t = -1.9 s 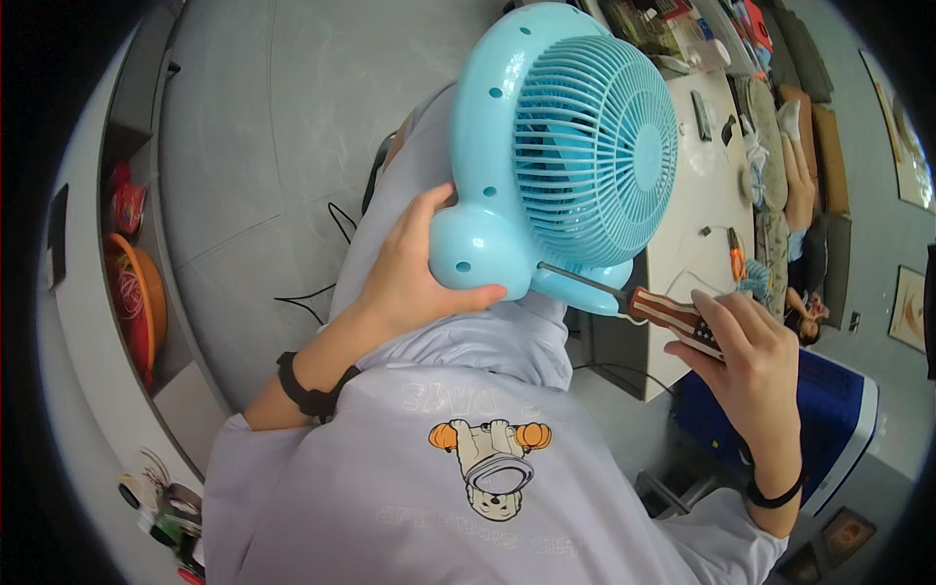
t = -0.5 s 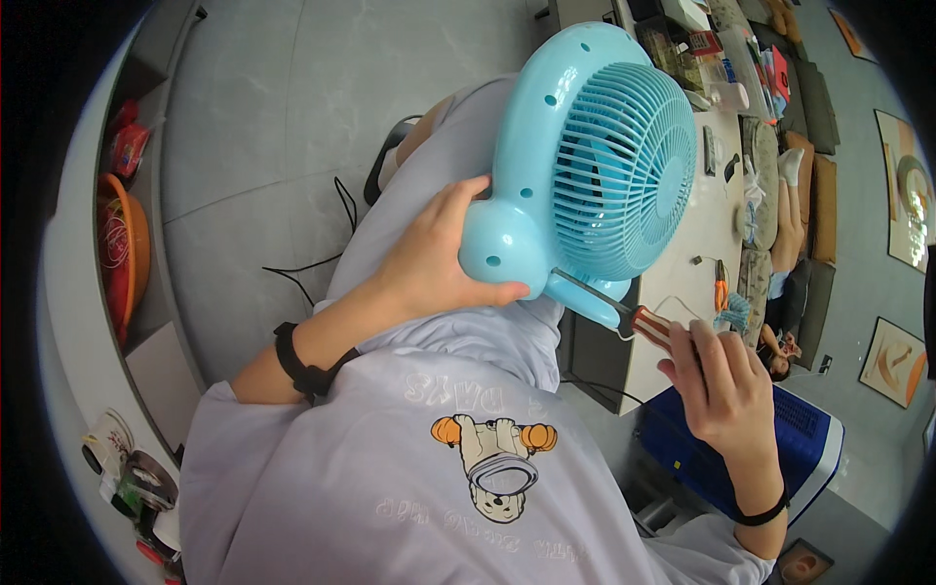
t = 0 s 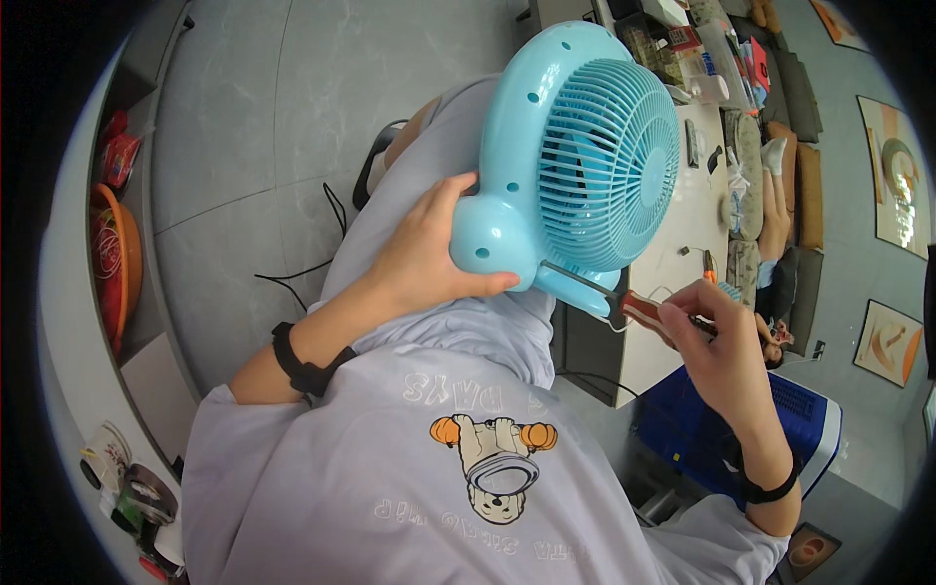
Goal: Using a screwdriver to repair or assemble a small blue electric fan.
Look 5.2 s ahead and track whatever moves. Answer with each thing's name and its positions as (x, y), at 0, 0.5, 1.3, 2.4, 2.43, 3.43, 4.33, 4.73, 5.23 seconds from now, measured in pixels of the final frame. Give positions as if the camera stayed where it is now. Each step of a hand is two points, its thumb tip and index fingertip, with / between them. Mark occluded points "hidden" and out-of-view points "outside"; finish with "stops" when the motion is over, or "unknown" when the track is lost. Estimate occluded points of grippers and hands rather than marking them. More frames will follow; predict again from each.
screwdriver with stars-and-stripes handle: (636, 306) (635, 309) (639, 309) (633, 314) (633, 314) (631, 319) (624, 314) (646, 336) (696, 332)
left hand: (511, 280)/(472, 173) (513, 279)/(478, 175) (511, 280)/(482, 171) (510, 265)/(507, 147) (532, 288)/(553, 178) (614, 303)/(622, 286) (594, 297)/(601, 285) (604, 317)/(630, 294) (487, 271)/(502, 242)
right hand: (665, 309)/(671, 305) (671, 348)/(677, 311) (663, 348)/(690, 322) (659, 328)/(672, 335) (657, 326)/(671, 330) (690, 298)/(680, 304) (675, 299)/(660, 321) (681, 343)/(675, 348) (764, 372)/(731, 378)

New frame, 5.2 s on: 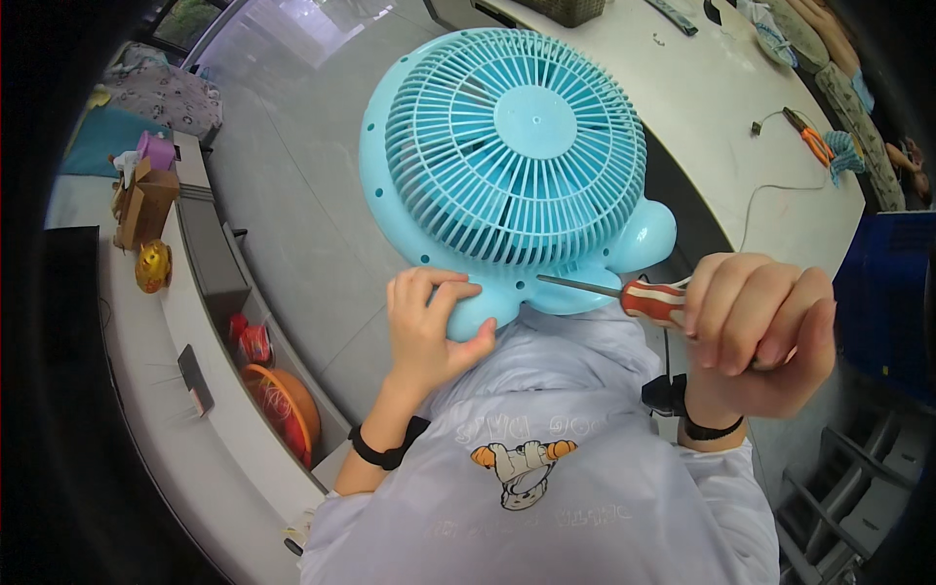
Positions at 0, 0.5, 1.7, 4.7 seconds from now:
light blue electric fan: (509, 168) (509, 169) (512, 176) (589, 231)
screwdriver with stars-and-stripes handle: (646, 300) (568, 294) (604, 341) hidden
left hand: (485, 316)/(472, 290) (492, 313)/(471, 290) (521, 310)/(507, 273) (613, 274)/(607, 228)
right hand: (836, 302)/(773, 341) (619, 316)/(630, 346) (609, 298)/(555, 330) (605, 226)/(584, 307)

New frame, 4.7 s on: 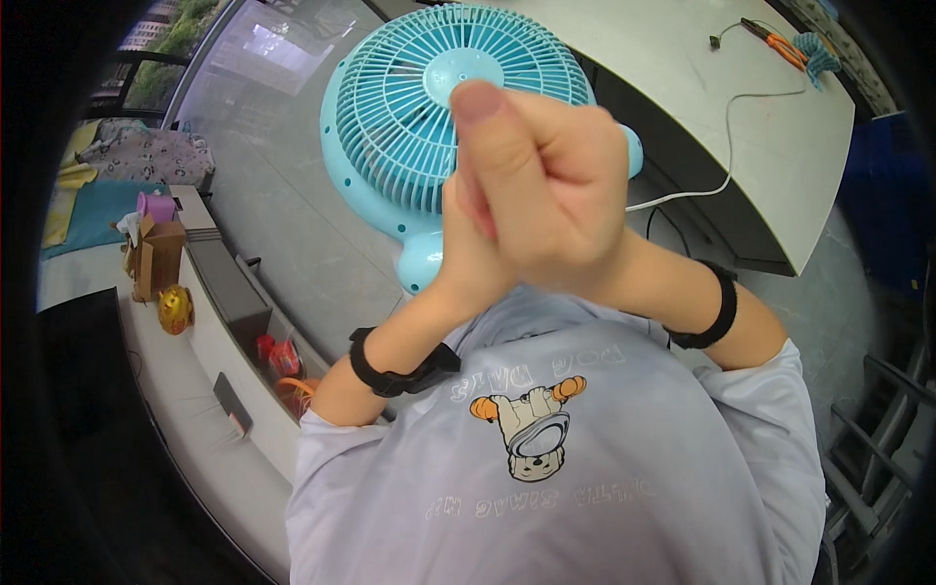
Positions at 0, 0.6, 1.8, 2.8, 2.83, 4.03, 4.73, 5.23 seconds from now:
light blue electric fan: (446, 124) (446, 124) (439, 132) (439, 134) (444, 132) (427, 117) stops
screwdriver with stars-and-stripes handle: hidden (500, 188) (479, 192) (487, 185) (495, 191) (513, 216) hidden hidden
left hand: (566, 194)/(547, 151) (556, 213)/(558, 168) (467, 263)/(461, 243) (468, 258)/(460, 244) (468, 258)/(461, 243) (586, 228)/(562, 157) (545, 188)/(531, 182) (530, 181)/(522, 173)
right hand: (444, 110)/(485, 203) (400, 174)/(455, 217) (582, 129)/(582, 222) (454, 186)/(489, 184) (458, 177)/(490, 167) (498, 233)/(521, 189) (354, 175)/(461, 194) (377, 176)/(459, 233)

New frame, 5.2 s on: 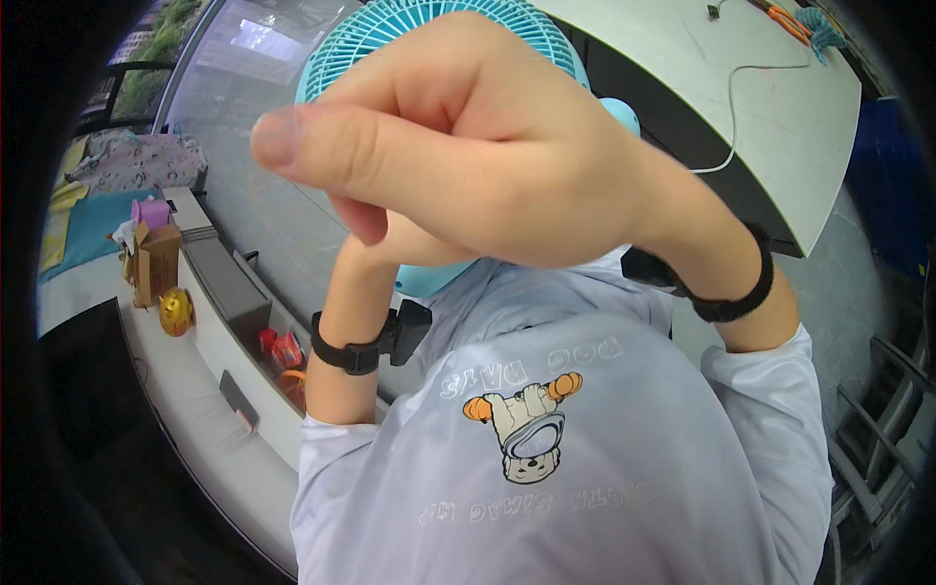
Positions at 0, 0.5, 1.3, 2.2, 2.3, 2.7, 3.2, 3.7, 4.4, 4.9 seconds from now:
light blue electric fan: (373, 37) (373, 37) (373, 37) (315, 189) (309, 197) (315, 208) (314, 211) stops
screwdriver with stars-and-stripes handle: hidden (491, 212) (539, 191) (521, 186) (527, 182) (572, 187) (584, 179) (577, 175) (582, 187) (560, 189)
left hand: (509, 168)/(501, 159) (529, 162)/(527, 155) (550, 208)/(550, 154) (444, 259)/(423, 219) (445, 256)/(421, 216) (457, 258)/(426, 221) stops
right hand: (300, 205)/(413, 246) (309, 196)/(392, 226) (442, 227)/(459, 185) (594, 192)/(525, 137) (597, 198)/(529, 130) (628, 220)/(575, 145) (627, 198)/(594, 130) (610, 195)/(595, 128) (624, 214)/(586, 140) (608, 203)/(555, 151)

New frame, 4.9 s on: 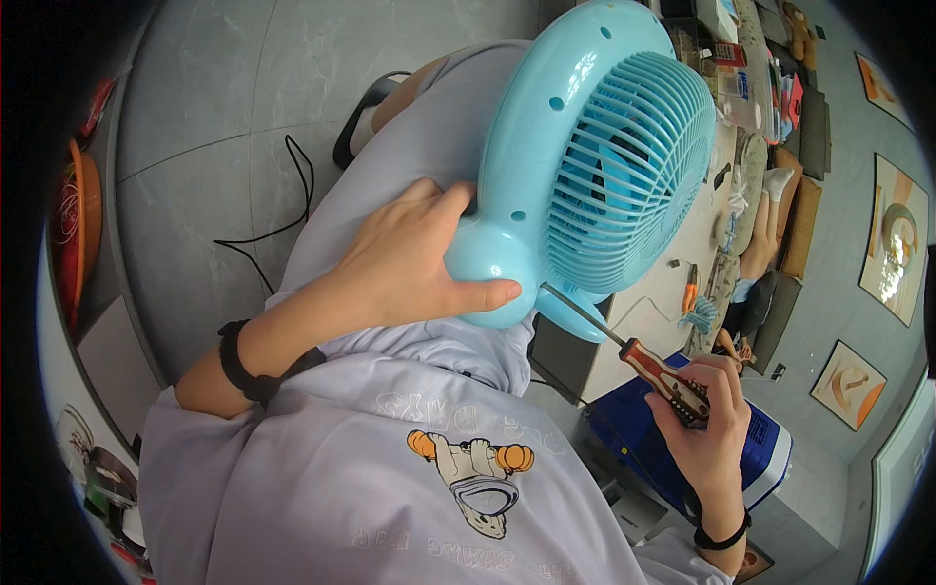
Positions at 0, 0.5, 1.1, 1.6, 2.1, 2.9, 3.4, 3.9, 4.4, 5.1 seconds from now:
light blue electric fan: (592, 171) (593, 173) (594, 176) (596, 176) (593, 178) (636, 177) (615, 164) (697, 150) (660, 157) (619, 203)
screwdriver with stars-and-stripes handle: (638, 357) (634, 358) (628, 355) (628, 351) (629, 352) (723, 324) (682, 177) (676, 177) (722, 227) (545, 230)
left hand: (498, 289)/(466, 199) (498, 289)/(467, 198) (494, 280)/(461, 197) (494, 278)/(462, 199) (501, 280)/(464, 201) (454, 266)/(456, 199) (488, 181)/(455, 96) (600, 69)/(571, 49) (547, 68)/(525, 60) (509, 117)/(496, 87)
right hand: (657, 393)/(687, 374) (654, 392)/(685, 364) (653, 381)/(663, 365) (642, 386)/(665, 359) (664, 352)/(653, 366) (714, 313)/(720, 318) (674, 169)/(668, 176) (670, 169)/(663, 178) (709, 211)/(708, 210) (516, 241)/(535, 221)

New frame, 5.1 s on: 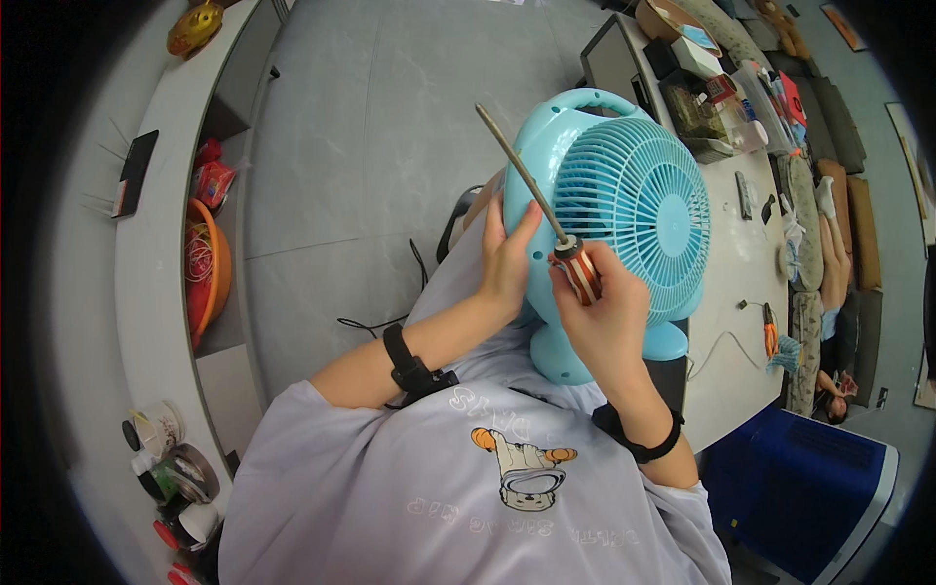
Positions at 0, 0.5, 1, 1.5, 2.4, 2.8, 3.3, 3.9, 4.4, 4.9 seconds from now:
screwdriver with stars-and-stripes handle: (572, 259) (556, 261) (596, 264) (697, 317) (642, 277) (652, 268) (656, 268) (660, 276) (662, 266) (652, 279)
right hand: (555, 270)/(564, 254) (555, 264)/(559, 256) (579, 269)/(592, 249) (718, 340)/(721, 307) (682, 306)/(687, 274) (710, 323)/(706, 267) (687, 315)/(693, 262) (697, 326)/(700, 266) (684, 328)/(705, 256) (692, 338)/(707, 268)

